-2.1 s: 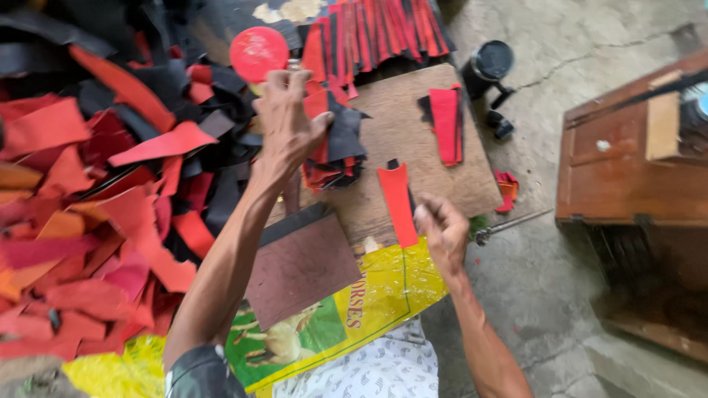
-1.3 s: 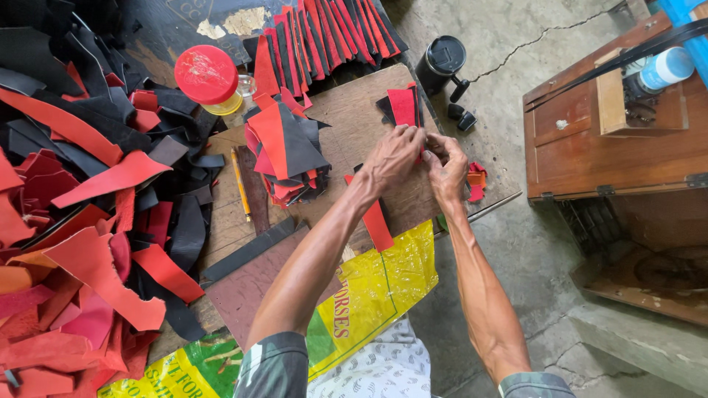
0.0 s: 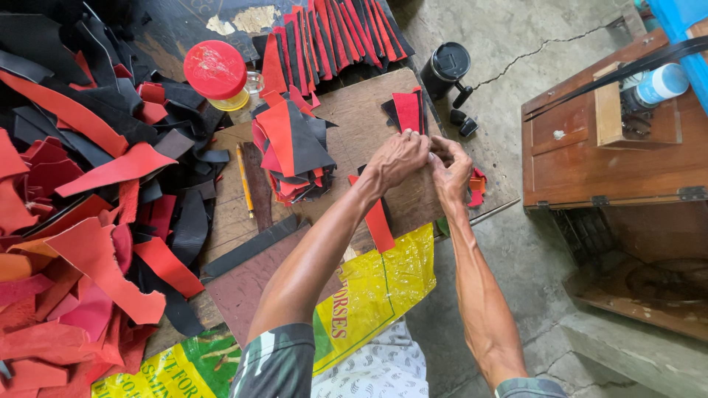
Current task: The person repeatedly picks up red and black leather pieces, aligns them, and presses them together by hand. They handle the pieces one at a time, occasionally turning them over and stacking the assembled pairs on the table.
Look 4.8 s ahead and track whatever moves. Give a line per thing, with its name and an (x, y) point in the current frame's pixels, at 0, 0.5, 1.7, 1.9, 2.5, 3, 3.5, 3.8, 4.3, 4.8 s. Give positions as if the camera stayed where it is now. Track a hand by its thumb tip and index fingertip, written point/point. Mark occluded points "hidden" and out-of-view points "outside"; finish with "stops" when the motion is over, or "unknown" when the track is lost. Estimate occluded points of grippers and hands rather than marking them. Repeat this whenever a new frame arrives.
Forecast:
crimson tapered leather strip: (408, 113) (409, 112) hidden hidden (288, 249) (277, 254) (248, 269) (263, 266) (277, 267) (276, 274)
black angular leather piece: hidden hidden (411, 79) (369, 142) (329, 263) (303, 292) (312, 243) (310, 238) (306, 261) (309, 254)
red leather piece with side point: hidden hidden (415, 127) (414, 125) (397, 165) stops
left hand: (421, 151)/(414, 144) (417, 153)/(418, 135) (384, 72)/(389, 47) (333, 145)/(337, 124) (278, 244)/(266, 217) (277, 277)/(283, 269) (251, 285)/(225, 264) (274, 279)/(263, 264) (291, 287)/(273, 263) (287, 301)/(269, 266)
right hand: (428, 154)/(435, 136) (431, 148)/(437, 136) (418, 148)/(432, 133) (416, 148)/(431, 126) (335, 281)/(333, 251) (301, 301)/(297, 273) (339, 264)/(344, 244) (318, 279)/(324, 255) (294, 311)/(321, 236) (308, 300)/(296, 243)

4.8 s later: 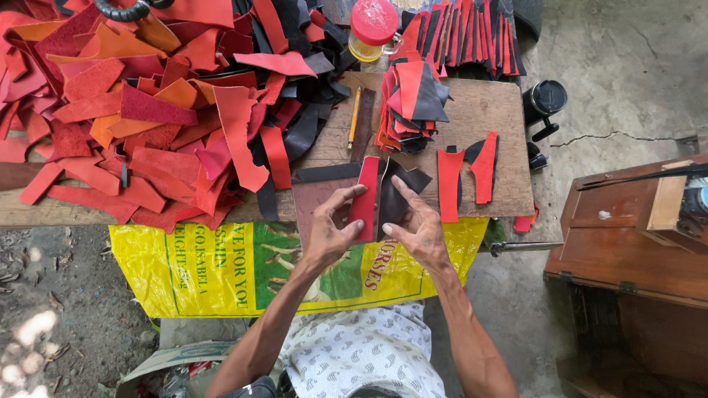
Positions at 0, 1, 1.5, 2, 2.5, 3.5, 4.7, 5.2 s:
crimson tapered leather strip: (364, 197) (331, 179) (364, 191) (369, 201) (367, 194) stops
orange-red notched leather strip: (449, 185) (449, 185) (449, 185) (449, 185) (449, 185) (427, 220) (402, 214) (432, 205)
black tapered leather strip: (460, 190) (460, 190) (460, 190) (460, 190) (460, 190) (460, 190) (452, 176) (493, 188)
left hand: (362, 224)/(365, 187) (316, 187)/(304, 171) (365, 219)/(361, 195) (367, 224)/(363, 204) (328, 216)/(327, 204) (349, 216)/(349, 206) (391, 238)/(393, 220) (421, 224)/(423, 209)
right hand: (385, 227)/(394, 179) (396, 216)/(405, 174) (391, 219)/(405, 169) (392, 219)/(404, 170) (459, 204)/(467, 191) (426, 229)/(419, 215) (447, 189)/(475, 169) (480, 198)/(490, 185)

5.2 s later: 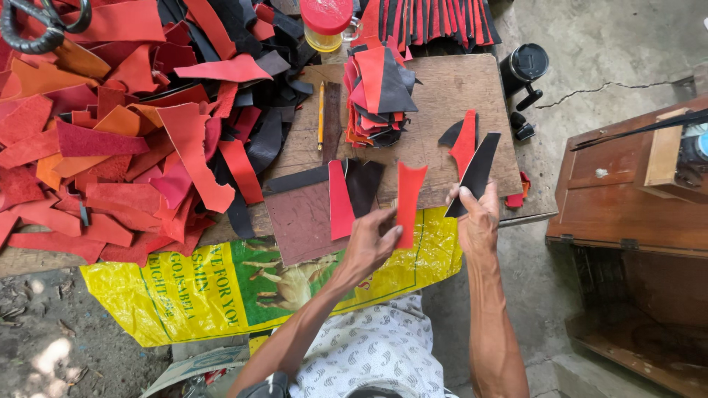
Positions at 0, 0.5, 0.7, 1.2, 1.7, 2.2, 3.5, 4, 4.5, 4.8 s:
crimson tapered leather strip: (340, 201) (340, 201) (339, 198) (297, 186) (303, 221) (275, 203) (302, 216) (299, 217) (307, 206) (307, 206)
black angular leather piece: (365, 185) (365, 185) (365, 185) (365, 185) (365, 185) (365, 185) (365, 185) (365, 185) (369, 194) (393, 207)
orange-red notched leather strip: (408, 203) (406, 179) stops
black tapered leather strip: (473, 175) (416, 192) (370, 186) (360, 189) (325, 212) (324, 214) (320, 213) (330, 203) stops
left hand: (399, 225)/(400, 208) (340, 219)/(331, 201) (346, 213)/(327, 198) (293, 202)/(285, 188) (297, 235)/(295, 220) (274, 231)/(254, 203) (288, 185)/(295, 172) (288, 184)/(286, 164) (357, 181)/(346, 156) (380, 185)/(373, 164)
right hand: (460, 189)/(469, 173) (413, 208)/(415, 191) (375, 196)/(370, 188) (369, 197)/(362, 193) (343, 219)/(345, 201) (341, 222)/(340, 204) (337, 221)/(338, 205) (363, 208)/(360, 198) (424, 202)/(426, 192) (415, 215)/(423, 192)

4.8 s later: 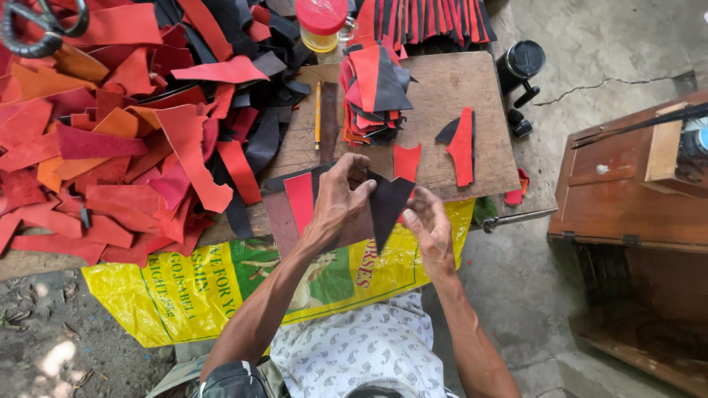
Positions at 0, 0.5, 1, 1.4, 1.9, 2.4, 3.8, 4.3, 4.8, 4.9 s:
crimson tapered leather strip: (300, 201) (300, 201) (300, 201) (300, 201) (300, 201) (300, 201) (292, 212) (285, 206) stops
black angular leather piece: (387, 206) (467, 214) (466, 199) (442, 186) (432, 177) (429, 175) stops
orange-red notched leather strip: (406, 166) (408, 211) (420, 189) (400, 190) (405, 182) stops
black tapered leather strip: (317, 185) (317, 185) (317, 185) (317, 185) (317, 185) (317, 185) (315, 212) (318, 207) stops
left hand: (374, 184)/(367, 164) (417, 178)/(440, 146) (389, 181)/(395, 172) (388, 213)/(394, 192) (396, 204)/(400, 185) (401, 204)/(402, 184) (296, 225)/(278, 201) (298, 222)/(270, 183) (299, 215)/(290, 184) (297, 214)/(287, 185)
right hand: (408, 213)/(416, 190) (461, 217)/(461, 202) (468, 209)/(464, 192) (443, 196)/(442, 181) (436, 188)/(447, 163) (431, 188)/(443, 164) (328, 236)/(319, 213) (327, 231)/(320, 227) (319, 235)/(320, 233) (319, 234)/(318, 232)

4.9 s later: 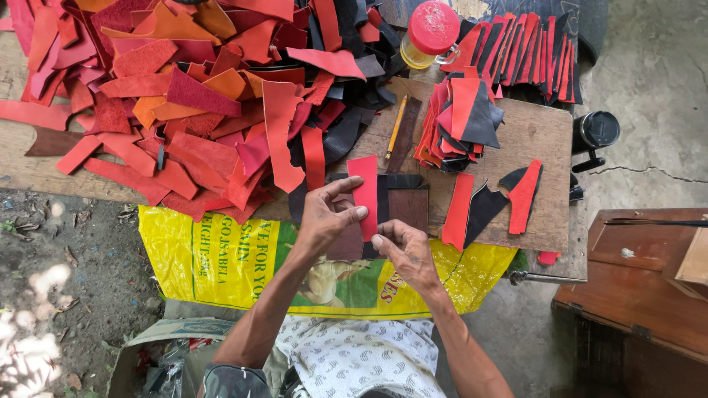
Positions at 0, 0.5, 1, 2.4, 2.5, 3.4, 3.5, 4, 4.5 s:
crimson tapered leather strip: (364, 197) (366, 215) (364, 214) (370, 195) stops
red leather piece with side point: (523, 196) (523, 196) (523, 196) (543, 213) (533, 226) (369, 227) (372, 230) (414, 253) (430, 230)
black curved leather piece: (510, 179) (510, 179) (510, 179) (531, 193) (519, 206) (353, 231) (355, 234) (334, 241) (370, 235)
left hand: (365, 212)/(361, 181) (359, 223)/(362, 199) (359, 224)/(361, 198) (461, 248)/(466, 234) (469, 248)/(471, 236) (370, 270)/(365, 255) (367, 271)/(364, 258) (320, 240)/(331, 233) (355, 241)/(377, 233)
right hand: (378, 237)/(375, 234) (384, 233)/(394, 206) (386, 237)/(393, 210) (543, 223)/(557, 215) (538, 246)/(553, 236) (384, 285)/(386, 246) (387, 287)/(386, 246) (434, 251)/(425, 241) (432, 254)/(430, 236)

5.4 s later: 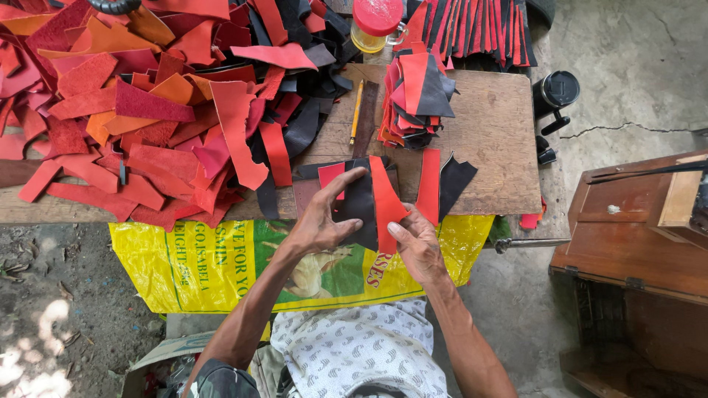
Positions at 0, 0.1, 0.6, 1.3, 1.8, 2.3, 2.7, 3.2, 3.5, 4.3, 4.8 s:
red leather piece with side point: (386, 206) (385, 206) (379, 211) (351, 248) (342, 240) (339, 235) (341, 225) (347, 225) (349, 227) (341, 223) (313, 224)
black curved leather piece: (357, 208) (357, 207) (353, 216) (325, 257) (317, 249) (316, 245) (320, 235) (326, 233) (328, 235) (321, 232) (292, 234)
left hand: (359, 225)/(362, 170) (363, 217)/(356, 161) (350, 220)/(351, 174) (323, 265)/(324, 226) (314, 252)/(312, 206) (312, 251)/(307, 207) (316, 241)/(311, 198) (322, 240)/(318, 197) (324, 241)/(321, 198) (317, 240)/(312, 197) (289, 241)/(282, 199)
right hand: (394, 226)/(392, 207) (392, 227)/(391, 209) (394, 221)/(384, 210) (370, 268)/(363, 250) (368, 264)/(363, 244) (367, 258)/(368, 235) (437, 229)/(448, 211) (428, 221)/(430, 212) (431, 223)/(432, 211) (432, 232)/(428, 226) (445, 232)/(437, 218)

